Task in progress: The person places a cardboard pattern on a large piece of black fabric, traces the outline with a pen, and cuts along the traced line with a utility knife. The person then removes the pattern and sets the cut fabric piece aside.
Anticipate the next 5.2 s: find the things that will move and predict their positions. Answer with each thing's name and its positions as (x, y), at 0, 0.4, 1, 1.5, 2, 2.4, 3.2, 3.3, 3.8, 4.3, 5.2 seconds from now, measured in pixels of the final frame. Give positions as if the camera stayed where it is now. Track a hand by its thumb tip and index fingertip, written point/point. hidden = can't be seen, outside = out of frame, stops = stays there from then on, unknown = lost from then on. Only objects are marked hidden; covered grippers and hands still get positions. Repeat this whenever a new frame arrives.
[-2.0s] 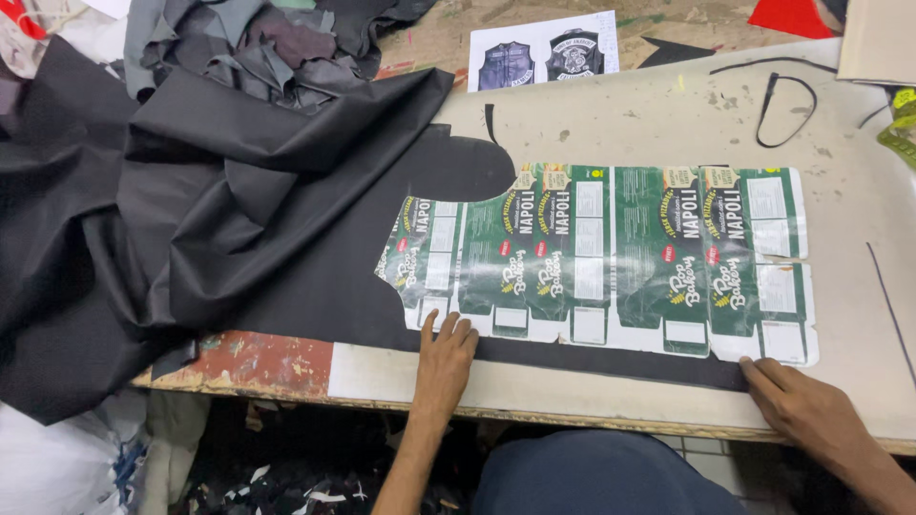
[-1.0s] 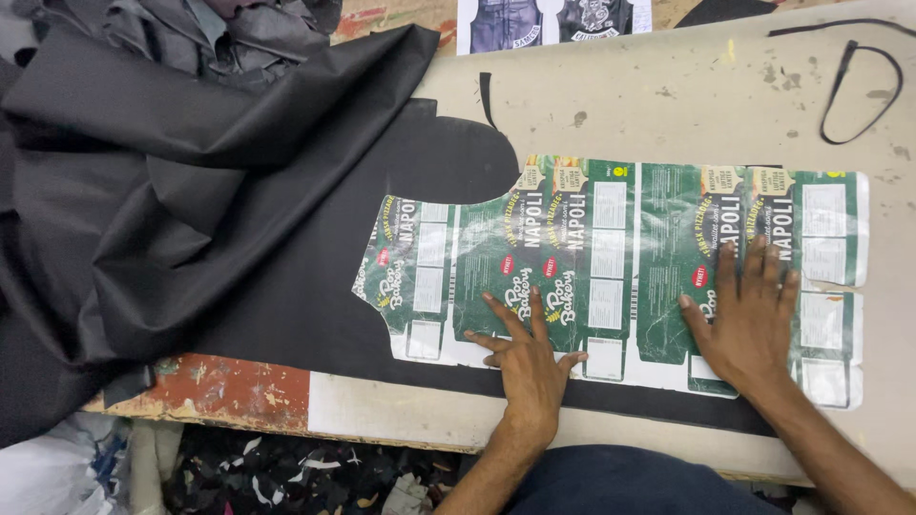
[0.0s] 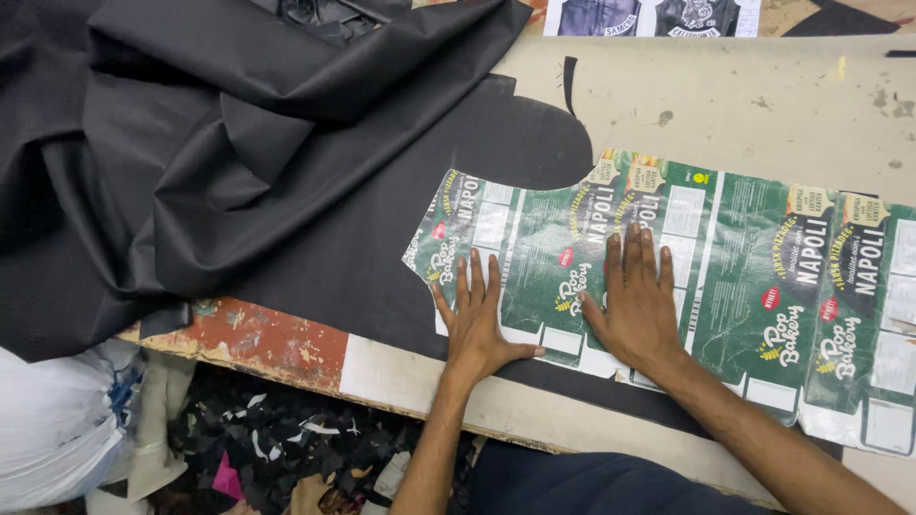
green printed cardboard pattern: (666, 279) (664, 279) (661, 275) (666, 278) (651, 272) (644, 269) (659, 266) (657, 263) (667, 271) (666, 267) (651, 253)
left hand: (545, 361)/(489, 259) (536, 363)/(486, 256) (480, 293)/(471, 244) (509, 279)/(476, 241) (520, 281)/(476, 239) (533, 261)/(504, 224) (689, 295)/(642, 245) (690, 292)/(642, 242) (686, 286)/(636, 240) (675, 281)/(626, 238) (661, 274)/(621, 232)
right hand: (582, 294)/(617, 238) (495, 311)/(499, 252) (485, 350)/(494, 287) (520, 374)/(502, 338) (624, 317)/(641, 263) (725, 328)/(750, 279) (742, 322)/(787, 268) (739, 319)/(784, 265) (733, 330)/(766, 272) (705, 323)/(738, 261) (834, 371)/(846, 338)

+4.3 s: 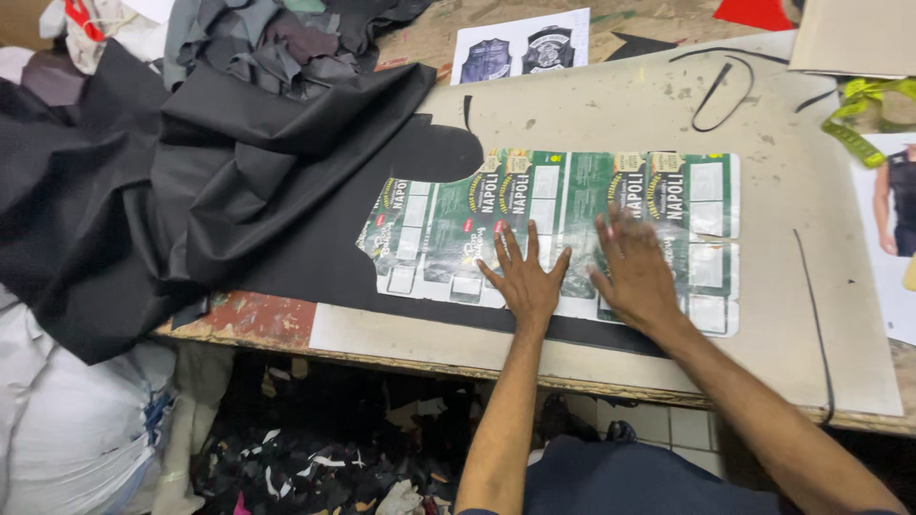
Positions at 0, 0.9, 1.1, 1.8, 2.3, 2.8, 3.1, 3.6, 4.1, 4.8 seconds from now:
green printed cardboard pattern: (555, 236) (549, 231) (549, 231) (557, 238) (573, 243) (568, 240) (563, 247) (570, 243) (579, 245) (579, 235)
left hand: (569, 250)/(528, 221) (561, 247)/(527, 219) (563, 246)/(529, 218) (550, 248)/(520, 221) (463, 273)/(455, 233) (447, 280)/(439, 230) (449, 290)/(445, 233) (451, 285)/(446, 230) (436, 291)/(404, 258) (405, 191)/(408, 185)
right hand: (587, 273)/(600, 221) (713, 309)/(729, 286) (710, 301)/(737, 280) (588, 247)/(621, 202) (501, 242)/(521, 197) (451, 234)/(470, 195) (442, 242)/(462, 202) (447, 217)/(468, 177) (689, 273)/(734, 258) (758, 242)/(770, 247)

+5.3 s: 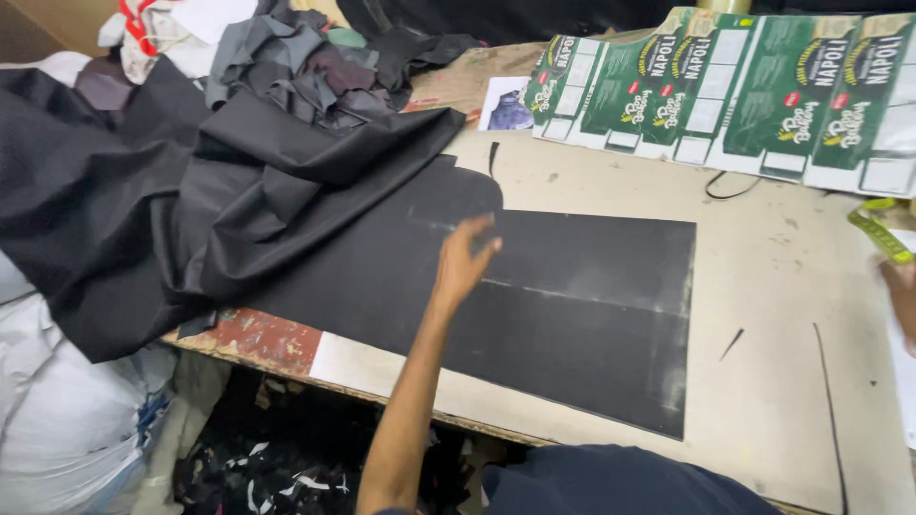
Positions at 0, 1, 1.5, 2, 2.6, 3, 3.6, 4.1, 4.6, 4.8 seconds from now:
light blue utility knife: hidden hidden hidden outside (680, 436) (687, 435) (701, 434) (699, 434) (699, 434) (707, 439)
left hand: (502, 238)/(493, 211) (500, 381)/(494, 361) (497, 379)/(489, 361) (495, 372)/(486, 355) (437, 301)/(404, 282) (418, 296)/(392, 278) (372, 301)/(346, 288) stops

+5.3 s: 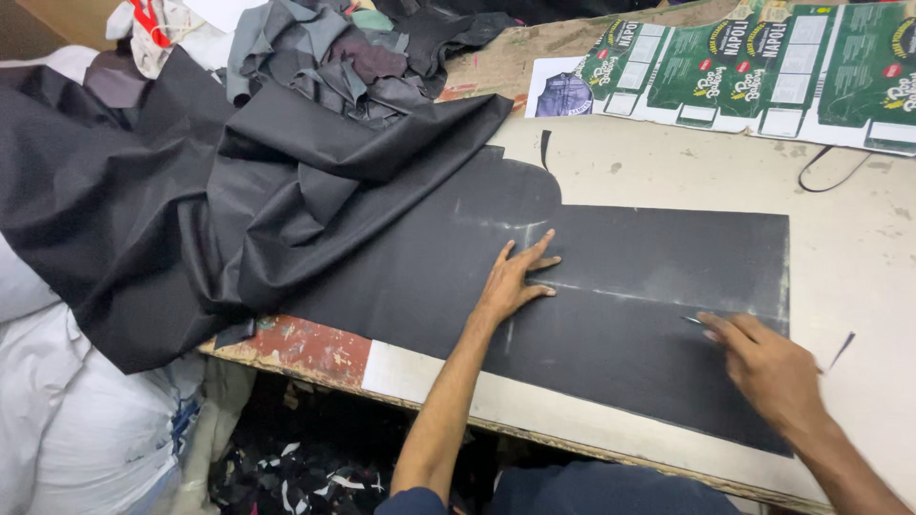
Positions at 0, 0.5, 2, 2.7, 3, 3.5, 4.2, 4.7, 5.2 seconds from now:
light blue utility knife: (723, 332) (581, 284) (581, 294) (576, 294) (577, 294) (588, 303) (776, 345) outside (559, 388)
left hand: (554, 297)/(548, 229) (546, 308)/(532, 226) (546, 315)/(530, 230) (547, 317)/(530, 232) (548, 316)/(532, 234) (542, 319)/(530, 237) (541, 321)/(531, 240) (547, 313)/(536, 234) (517, 307)/(554, 245)
right hand: (722, 345)/(704, 321) (558, 286)/(557, 279) (561, 305)/(550, 286) (555, 303)/(544, 285) (552, 308)/(545, 286) (560, 311)/(553, 295) (760, 355)/(731, 331) outside (560, 398)/(568, 373)

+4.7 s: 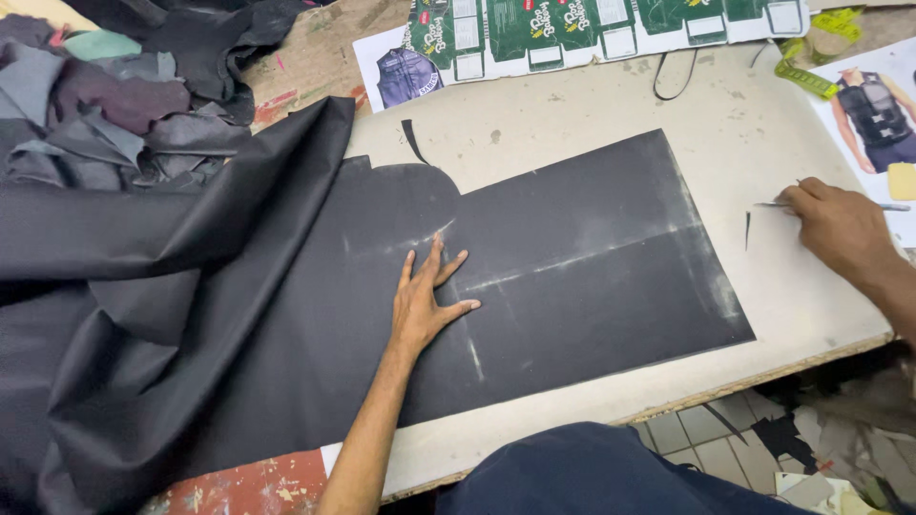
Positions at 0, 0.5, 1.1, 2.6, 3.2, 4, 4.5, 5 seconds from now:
light blue utility knife: (830, 205) (529, 375) (475, 314) (583, 401) (707, 267) (674, 294) (681, 297) (799, 251)
rectangular black fabric piece: hidden hidden hidden (604, 311) (604, 311) (595, 311) (608, 313) (695, 289)
left hand: (481, 308)/(434, 233) (447, 315)/(455, 236) (455, 322)/(491, 279) (455, 311)/(494, 252) (430, 283)/(445, 264) (413, 284)/(425, 269) (469, 294)/(438, 240) (566, 292)/(561, 266)
right hand: (802, 214)/(788, 200) (534, 385)/(529, 356) (469, 321)/(471, 296) (600, 416)/(602, 387) (691, 279)/(719, 271) (662, 304)/(680, 296) (677, 303)/(673, 289) (783, 262)/(786, 258)

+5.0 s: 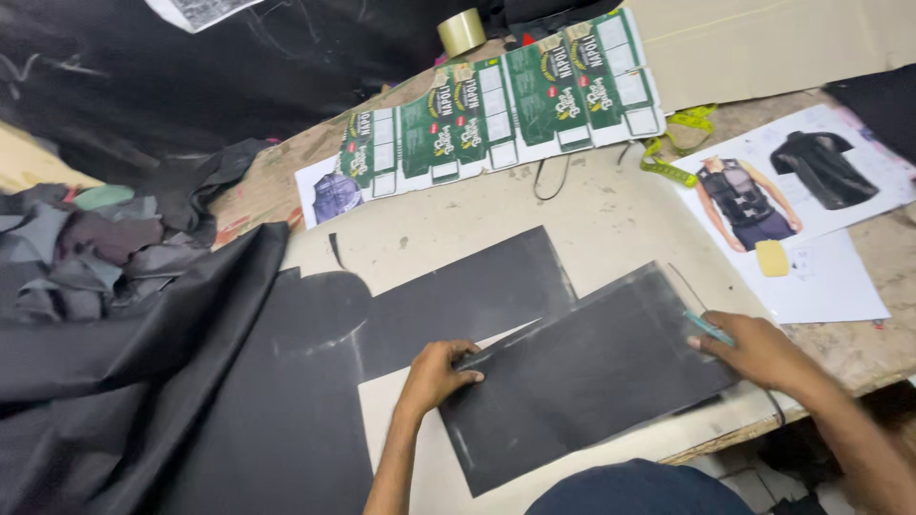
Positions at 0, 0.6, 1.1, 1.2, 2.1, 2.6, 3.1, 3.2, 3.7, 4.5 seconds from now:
green printed cardboard pattern: (501, 114) (501, 114) (483, 123) (487, 119) (520, 357) (523, 350) (514, 332) (511, 333) (505, 336) (503, 339)
light blue utility knife: (708, 329) (679, 142) (638, 94) (641, 82) (714, 315) (719, 310) (707, 291) (704, 289) (678, 298) (666, 326)
rectangular black fabric piece: (587, 379) (586, 383) (677, 410) stops
left hand: (484, 383)/(481, 356) (462, 374)/(452, 344) (475, 206)/(495, 212) (460, 182)/(484, 192) (470, 462)/(438, 451) (457, 467)/(381, 496) (454, 450)/(404, 450) (453, 448)/(407, 446) (449, 450)/(429, 448) (542, 424)/(463, 439)
right hand: (691, 342)/(702, 336) (659, 149)/(672, 139) (606, 102)/(614, 105) (611, 91)/(610, 94) (702, 324)/(707, 303) (701, 324)/(706, 293) (685, 310)/(698, 280) (683, 310)/(697, 281) (668, 315)/(673, 284) (669, 347)/(641, 276)

